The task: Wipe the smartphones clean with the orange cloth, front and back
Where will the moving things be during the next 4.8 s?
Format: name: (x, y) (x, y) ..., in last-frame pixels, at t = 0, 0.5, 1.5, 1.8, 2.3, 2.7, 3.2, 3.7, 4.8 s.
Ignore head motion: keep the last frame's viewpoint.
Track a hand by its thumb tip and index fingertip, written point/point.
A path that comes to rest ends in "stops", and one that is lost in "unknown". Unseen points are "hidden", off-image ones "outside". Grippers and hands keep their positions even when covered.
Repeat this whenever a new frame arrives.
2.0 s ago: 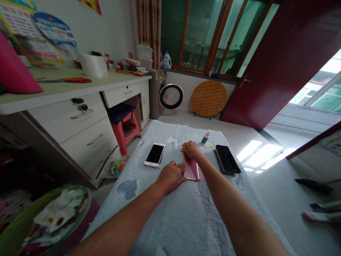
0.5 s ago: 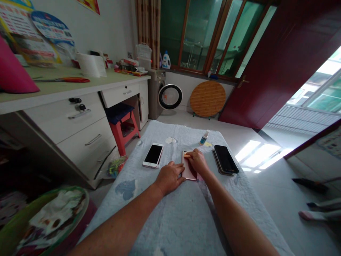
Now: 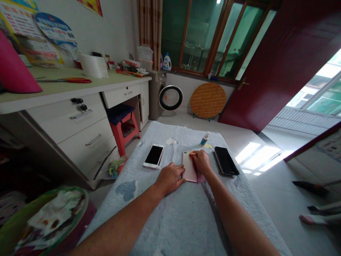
orange cloth: (193, 154) (184, 156) (188, 176) (188, 173) (189, 155) (187, 171) (193, 164) (188, 152) (189, 178)
left hand: (186, 181)/(186, 173) (185, 179)/(185, 159) (184, 181)/(187, 170) (185, 181)/(187, 170) (183, 181)/(186, 172) (184, 180)/(188, 171) (183, 180)/(186, 173) (184, 181)/(186, 174) (183, 180)/(185, 171)
right hand: (192, 153)/(191, 153) (185, 156)/(182, 155) (190, 176)/(186, 178) (189, 173)/(185, 174) (189, 155)/(187, 155) (187, 172)/(185, 173) (193, 164)/(190, 162) (189, 151)/(187, 152) (192, 178)/(185, 178)

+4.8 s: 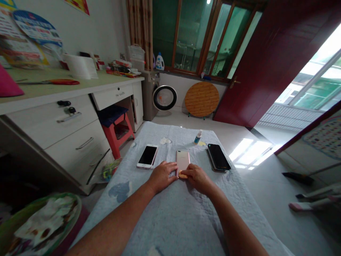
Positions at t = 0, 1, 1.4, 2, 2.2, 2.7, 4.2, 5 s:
orange cloth: (183, 176) (198, 155) (199, 161) (205, 167) stops
rose-gold smartphone with white front: (183, 163) (183, 163) (183, 163) (183, 163) (183, 164) (180, 159) (185, 163) (193, 157)
left hand: (178, 178)/(179, 169) (177, 179)/(180, 169) (177, 179)/(179, 168) (178, 178)/(180, 170) (181, 182)/(181, 170) (176, 174)/(181, 162) (173, 182)/(182, 161) (173, 173)/(175, 163)
right hand: (186, 175)/(179, 176) (202, 160)/(199, 157) (199, 163)/(197, 167) (188, 169)/(186, 170) (189, 167)/(187, 164) (185, 166)/(184, 161) (181, 170)/(189, 159) (193, 167)/(199, 151)

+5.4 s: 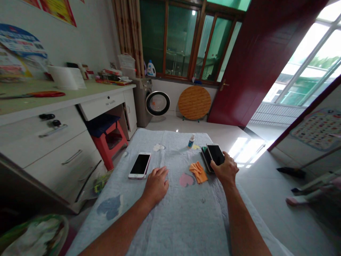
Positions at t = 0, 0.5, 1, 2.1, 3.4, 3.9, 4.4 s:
orange cloth: (198, 172) (198, 172) (198, 172) (191, 170) stops
white smartphone: (140, 164) (140, 164) (140, 164) (143, 164) (169, 173) (167, 175) (173, 173)
left hand: (167, 181)/(169, 170) (167, 180)/(169, 170) (167, 180)/(169, 170) (147, 166)/(139, 157) (170, 180)/(169, 166) (167, 192)/(168, 169) (174, 187)/(172, 172)
right hand: (213, 160)/(223, 152) (210, 160)/(218, 154) (209, 159)/(218, 153) (190, 173)/(189, 170) (193, 170)/(192, 165) (193, 170)/(191, 169) (194, 170)/(190, 171)

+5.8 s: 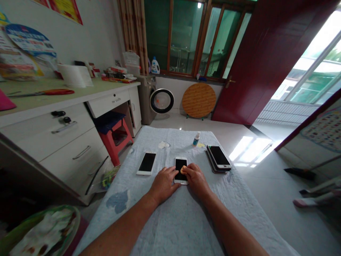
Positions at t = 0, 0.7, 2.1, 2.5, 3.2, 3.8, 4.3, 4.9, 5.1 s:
orange cloth: (183, 170) (183, 167) (178, 155) (175, 165) (175, 153) (183, 155) (185, 168) (177, 176) (180, 177)
right hand: (185, 172)/(181, 173) (186, 168)/(182, 167) (180, 155)/(177, 155) (177, 164)/(174, 164) (176, 154)/(173, 152) (185, 154)/(182, 154) (187, 168)/(183, 169) (179, 176)/(175, 178) (179, 179)/(175, 181)

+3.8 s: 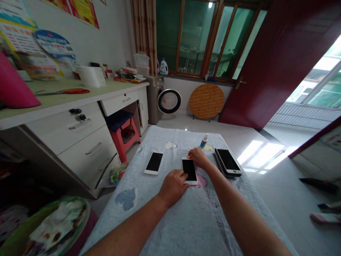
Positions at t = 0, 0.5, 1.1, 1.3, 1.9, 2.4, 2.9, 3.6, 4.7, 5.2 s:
orange cloth: (190, 156) (192, 170) (184, 178) (187, 179) (197, 182) (189, 171) (193, 158) (199, 179) (202, 192) (199, 176)
left hand: (190, 185)/(189, 179) (190, 185)/(186, 170) stops
right hand: (192, 156)/(189, 156) (195, 171)/(190, 171) (186, 179)/(182, 180) (186, 181)/(182, 183) (201, 182)/(195, 184) (193, 173)/(188, 174) (195, 157)/(193, 157) (198, 169)/(196, 172) (200, 184)/(199, 190) (198, 169)/(196, 170)

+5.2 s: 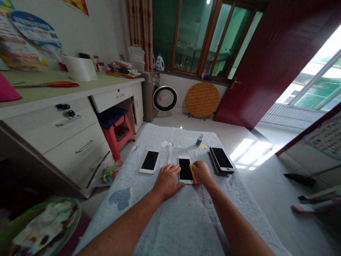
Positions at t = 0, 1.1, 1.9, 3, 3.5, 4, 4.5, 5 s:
orange cloth: (194, 174) (177, 155) (190, 161) (182, 176) (184, 156) (177, 161) (177, 158) (177, 164)
right hand: (194, 167)/(191, 168) (178, 156)/(176, 157) (190, 161)/(190, 162) (183, 175)/(180, 177) (184, 154)/(183, 155) (178, 161)/(177, 163) (178, 158)/(177, 159) (178, 166)/(177, 166)

